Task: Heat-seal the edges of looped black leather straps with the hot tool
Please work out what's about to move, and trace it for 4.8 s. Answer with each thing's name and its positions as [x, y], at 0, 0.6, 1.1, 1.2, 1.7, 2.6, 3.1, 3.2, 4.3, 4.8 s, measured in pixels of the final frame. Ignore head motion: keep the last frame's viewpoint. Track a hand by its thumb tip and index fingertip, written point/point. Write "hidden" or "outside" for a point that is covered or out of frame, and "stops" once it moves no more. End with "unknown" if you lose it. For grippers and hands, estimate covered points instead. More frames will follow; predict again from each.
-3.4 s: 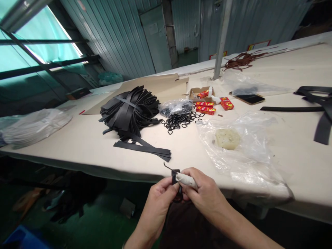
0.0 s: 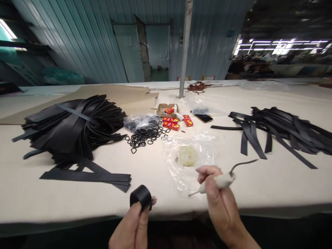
white-handled metal-tipped tool: [218, 183] [209, 155] [222, 161] [230, 164] [206, 187] [185, 188] [217, 173] [194, 192] [276, 166] [184, 150]
black leather strap: [141, 197] [151, 186] [144, 194] [149, 197] [155, 207] [157, 216] [153, 213] [154, 215] [260, 171] hidden
left hand: [148, 207]/[149, 198] [156, 190]/[159, 189] [146, 209]/[152, 193] [147, 215]/[153, 198] [153, 229]/[162, 210] [161, 227]/[168, 248] [154, 217]/[162, 227] [155, 218]/[164, 223] unknown
right hand: [206, 179]/[198, 173] [201, 151]/[200, 152] [213, 153]/[210, 156] [221, 155]/[214, 161] [202, 176]/[189, 188] [174, 179]/[175, 194] [204, 163]/[204, 186] [182, 186]/[181, 202] [261, 150]/[273, 160] [174, 145]/[175, 148]

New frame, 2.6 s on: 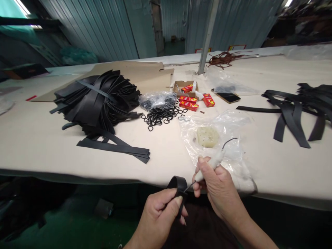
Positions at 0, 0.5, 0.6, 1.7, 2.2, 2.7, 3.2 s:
white-handled metal-tipped tool: [209, 167] [265, 154] [222, 171] outside [208, 130] [147, 145] [138, 142]
black leather strap: [178, 187] [173, 184] [175, 186] [305, 160] hidden hidden hidden
left hand: [183, 197]/[189, 213] [175, 187]/[182, 196] [176, 188]/[184, 193] unknown
right hand: [197, 157]/[196, 170] [245, 141]/[241, 167] [208, 164]/[203, 179] [316, 135]/outside [196, 123]/[196, 127] [147, 151]/[148, 148] [137, 143]/[140, 140]

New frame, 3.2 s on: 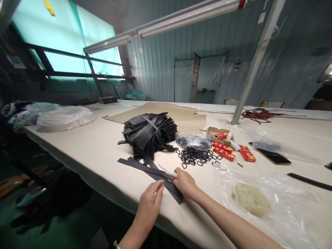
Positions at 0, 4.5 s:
white-handled metal-tipped tool: [172, 176] outside
black leather strap: [153, 173] outside
left hand: [161, 187]/[165, 182] outside
right hand: [172, 176]/[174, 175] outside

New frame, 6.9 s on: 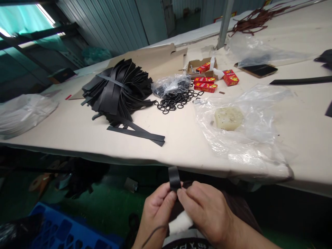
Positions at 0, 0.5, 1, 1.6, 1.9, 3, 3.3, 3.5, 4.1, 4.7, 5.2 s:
white-handled metal-tipped tool: [182, 222] [191, 224] [198, 178] [193, 176] [193, 176] [278, 107] [270, 112] [275, 112] [268, 143] [246, 152] [223, 153]
black leather strap: [174, 178] [178, 178] [179, 173] [176, 184] [177, 180] [177, 148] [177, 139] [175, 143] [185, 162] [187, 165] [193, 173]
left hand: [178, 192]/[181, 181] [178, 194]/[182, 182] [182, 183]/[179, 170] [181, 188]/[189, 191] [180, 187]/[187, 198] unknown
right hand: [186, 199]/[176, 195] [188, 196]/[183, 201] [182, 180]/[186, 188] [179, 179]/[183, 190] [176, 181]/[182, 189] [261, 103]/[256, 108] [256, 110]/[255, 110] [255, 105]/[256, 110] [265, 129]/[235, 146] [233, 139]/[222, 152] [213, 143]/[211, 157]

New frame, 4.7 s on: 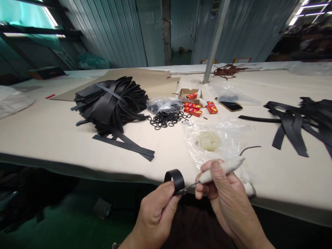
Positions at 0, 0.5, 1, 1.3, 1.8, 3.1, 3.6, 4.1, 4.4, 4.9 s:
white-handled metal-tipped tool: [220, 170] [205, 171] [206, 166] [247, 159] [192, 186] hidden [152, 148] [151, 148] [157, 133] [152, 135]
black leather strap: [175, 181] [181, 192] [184, 196] [180, 191] [180, 192] hidden [268, 133] stops
black leather strap: [123, 145] [123, 145] [123, 145] [123, 145] [123, 145] [123, 145] [123, 145] [120, 148] [113, 167] [143, 149]
left hand: [177, 197]/[186, 189] [181, 202]/[186, 219] [183, 203]/[186, 223] [179, 194]/[184, 205] [179, 194]/[190, 206] [179, 181]/[178, 198] [155, 177]/[155, 191] [141, 156]/[144, 150] [142, 147]/[141, 151] [142, 148]/[146, 154]
right hand: [211, 160]/[204, 169] [197, 161]/[195, 174] [195, 157]/[197, 174] [234, 148]/[232, 166] [183, 186]/[186, 199] unknown

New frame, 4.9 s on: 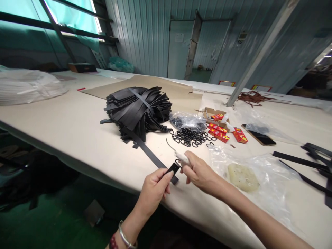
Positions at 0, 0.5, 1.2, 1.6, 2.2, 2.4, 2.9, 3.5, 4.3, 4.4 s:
white-handled metal-tipped tool: [183, 158] [196, 224] outside outside [207, 228] [206, 232] [210, 237] outside outside outside
black leather strap: [170, 172] [190, 216] outside [190, 242] [191, 246] [190, 248] outside outside outside outside
black D-ring: [178, 163] [186, 190] outside hidden hidden hidden outside hidden hidden hidden
left hand: [174, 172]/[175, 180] [195, 220]/[191, 234] [200, 242]/outside [194, 247]/[200, 238] outside outside outside outside outside outside
right hand: [185, 165]/[182, 166] [205, 228]/[197, 224] outside outside [198, 233]/outside [200, 235]/outside [200, 239]/outside outside outside outside

